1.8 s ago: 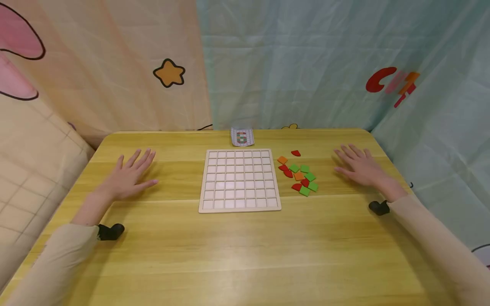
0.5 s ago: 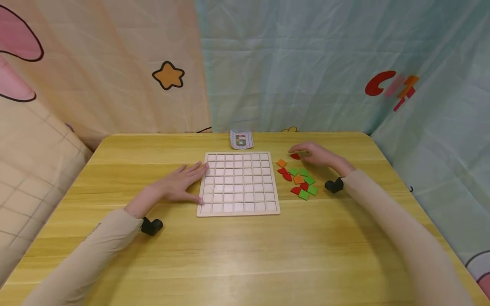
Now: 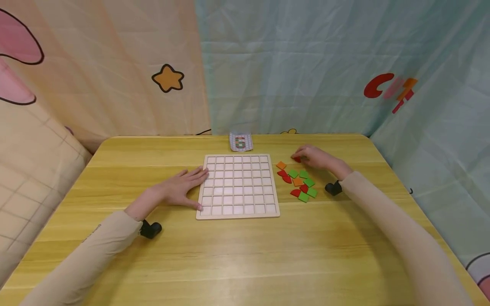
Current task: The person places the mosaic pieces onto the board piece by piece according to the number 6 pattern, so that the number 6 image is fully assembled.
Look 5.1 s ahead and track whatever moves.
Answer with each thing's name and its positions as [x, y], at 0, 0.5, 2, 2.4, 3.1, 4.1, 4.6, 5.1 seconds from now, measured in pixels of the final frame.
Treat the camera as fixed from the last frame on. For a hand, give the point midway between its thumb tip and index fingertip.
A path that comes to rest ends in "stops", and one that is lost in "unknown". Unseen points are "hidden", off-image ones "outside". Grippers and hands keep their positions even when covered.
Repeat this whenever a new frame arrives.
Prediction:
red quarter-circle tile: [296, 159] [297, 162] [298, 159] [294, 158] [277, 159] [249, 163] [246, 165] [246, 167]
right hand: [296, 159] [299, 164] [296, 161] [291, 160] [274, 161] [245, 167] stops

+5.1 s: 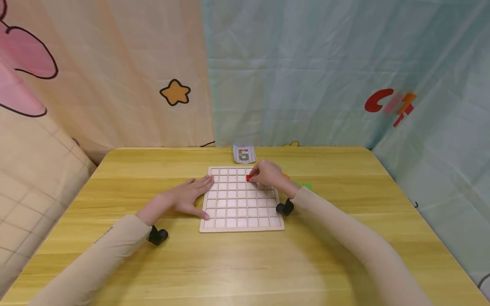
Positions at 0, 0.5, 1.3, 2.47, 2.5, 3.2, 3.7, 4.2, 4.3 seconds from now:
orange square tile: [285, 177] [285, 177] [285, 177] [284, 177] [284, 177] [283, 176] [281, 174] [273, 171] [271, 171]
right hand: [247, 180] [248, 178] [274, 166] [284, 178] [284, 178] [283, 177] [282, 175] [273, 173] [271, 174]

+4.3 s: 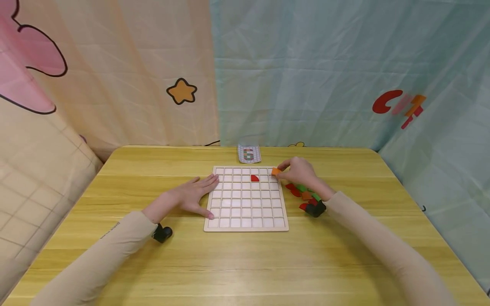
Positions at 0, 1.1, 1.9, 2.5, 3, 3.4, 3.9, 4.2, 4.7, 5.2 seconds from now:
orange square tile: [276, 172] [253, 174] [247, 177] stops
right hand: [275, 174] [252, 176] [245, 179] [244, 179] [250, 174] [262, 172] [278, 177] [285, 184] [286, 185] [290, 180]

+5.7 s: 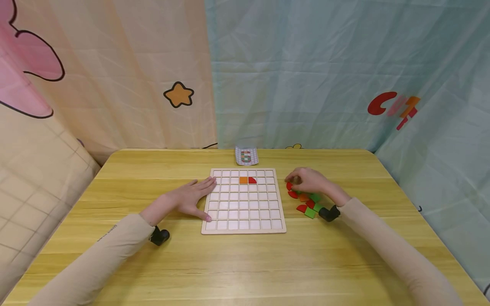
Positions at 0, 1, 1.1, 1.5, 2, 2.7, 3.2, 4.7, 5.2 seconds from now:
red quarter-circle tile: [289, 186] [286, 184] [285, 182] [276, 176] [258, 177] [240, 179] [234, 180] stops
right hand: [288, 186] [285, 187] [284, 185] [275, 179] [257, 179] [237, 181] [232, 181] [241, 177] [260, 174]

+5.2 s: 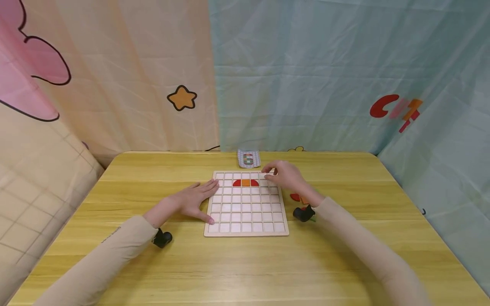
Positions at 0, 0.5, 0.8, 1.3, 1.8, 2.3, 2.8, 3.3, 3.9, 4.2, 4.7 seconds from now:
green square tile: hidden hidden [311, 191] [311, 191] [311, 191] [311, 190] [311, 189] [306, 186] [285, 184] [274, 187] [257, 185]
right hand: [262, 176] [285, 177] [298, 180] [311, 189] [311, 191] [312, 192] [313, 191] [306, 188] [284, 188] [273, 189] [254, 188]

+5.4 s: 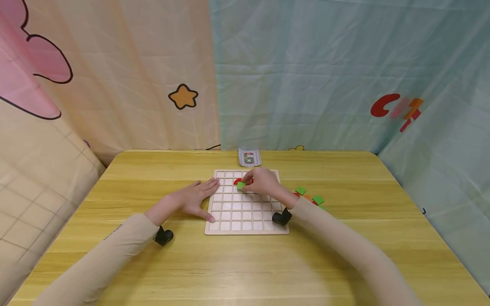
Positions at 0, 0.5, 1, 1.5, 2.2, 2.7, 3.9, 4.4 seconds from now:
right hand: [239, 188] [236, 190] [236, 191] [241, 188] [266, 181] [292, 186] [303, 200] [304, 201]

